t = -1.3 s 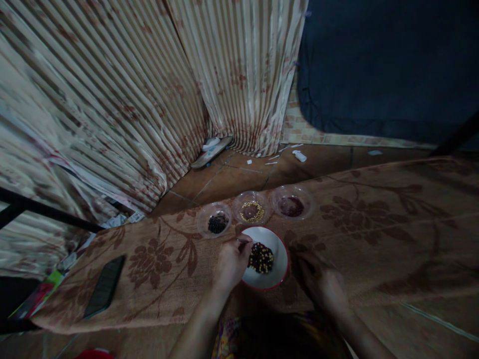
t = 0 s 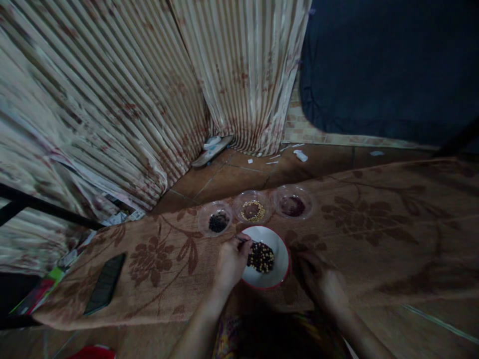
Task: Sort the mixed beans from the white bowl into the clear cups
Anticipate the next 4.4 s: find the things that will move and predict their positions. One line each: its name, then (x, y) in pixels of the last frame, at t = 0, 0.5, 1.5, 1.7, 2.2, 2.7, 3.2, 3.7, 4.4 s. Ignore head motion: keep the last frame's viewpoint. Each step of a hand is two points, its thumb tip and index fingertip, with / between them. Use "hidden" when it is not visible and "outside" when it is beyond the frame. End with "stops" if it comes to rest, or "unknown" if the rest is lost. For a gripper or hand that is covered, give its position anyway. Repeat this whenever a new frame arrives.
metal tweezers: (245, 240) (242, 237) (246, 241) (248, 244) (248, 244) (249, 244) (249, 244) (241, 236) (228, 213)
left hand: (250, 242)/(252, 242) (248, 240)/(249, 239) (252, 245)/(255, 244) (252, 246)/(256, 247) (254, 246)/(258, 245) (254, 246)/(259, 245) (254, 246)/(257, 246) (247, 237)/(248, 237) (238, 214)/(239, 214)

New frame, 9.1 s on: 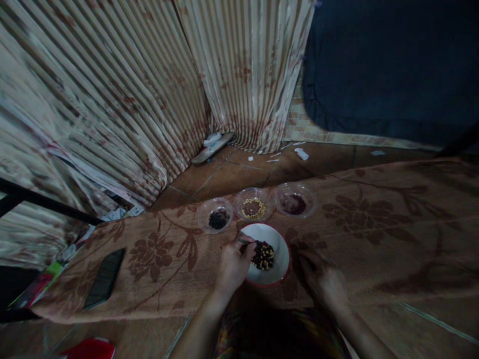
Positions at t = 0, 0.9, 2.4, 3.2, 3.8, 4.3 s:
metal tweezers: (247, 242) (248, 241) (241, 240) (229, 211) (247, 243) (249, 244)
left hand: (254, 245)/(256, 244) (254, 244)/(256, 244) (249, 241)/(251, 242) (238, 212)/(240, 212) (252, 246)/(255, 245) (254, 247)/(257, 245)

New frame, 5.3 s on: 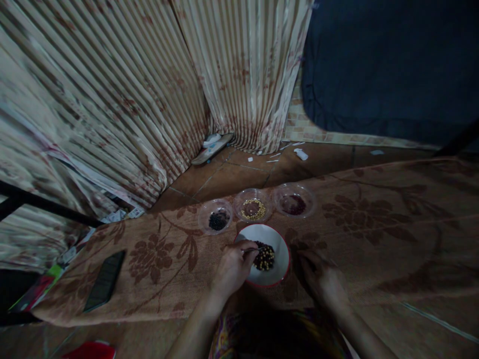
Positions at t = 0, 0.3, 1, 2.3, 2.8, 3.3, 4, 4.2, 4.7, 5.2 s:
metal tweezers: (250, 248) (250, 249) (251, 247) (229, 208) (226, 224) (235, 245) (235, 244) (235, 245) (233, 243) (224, 214)
left hand: (256, 252)/(262, 251) (256, 252)/(263, 252) (257, 250)/(262, 248) (238, 208)/(239, 209) (235, 224)/(236, 224) (240, 247)/(243, 247) (241, 246)/(243, 247) (241, 246)/(243, 246) (240, 245)/(243, 247) (237, 216)/(238, 217)

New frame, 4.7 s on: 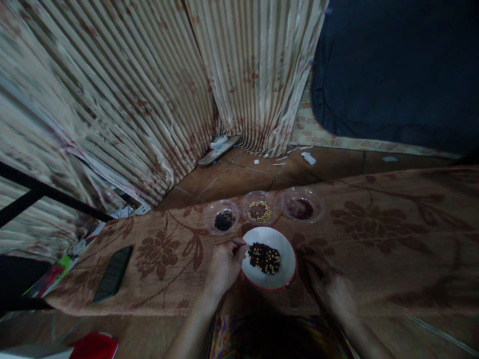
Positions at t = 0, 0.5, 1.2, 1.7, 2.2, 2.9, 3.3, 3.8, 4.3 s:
metal tweezers: (239, 244) (232, 215) (238, 240) (239, 244) (238, 244) (236, 208) (248, 239) (259, 247) (261, 247)
left hand: (246, 246)/(249, 248) (244, 217)/(245, 218) (241, 241)/(244, 243) (243, 247)/(247, 248) (243, 246)/(246, 249) (244, 211)/(247, 213) (252, 237)/(253, 237) (264, 249)/(267, 249) (267, 251)/(271, 250)

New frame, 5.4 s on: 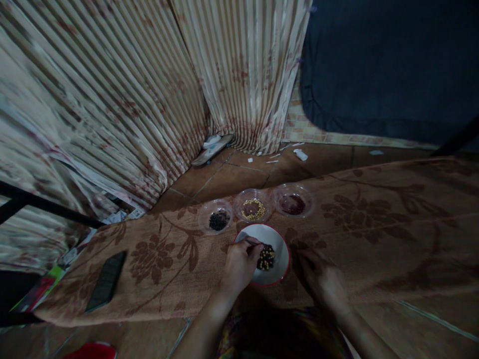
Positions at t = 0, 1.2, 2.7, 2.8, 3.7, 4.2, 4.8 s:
metal tweezers: (254, 244) (254, 244) (236, 222) (230, 212) (246, 241) stops
left hand: (260, 246)/(263, 245) (260, 246)/(262, 245) (246, 223)/(247, 224) (241, 213)/(242, 215) (252, 243)/(253, 245) (253, 246)/(256, 246) (254, 246)/(258, 246)

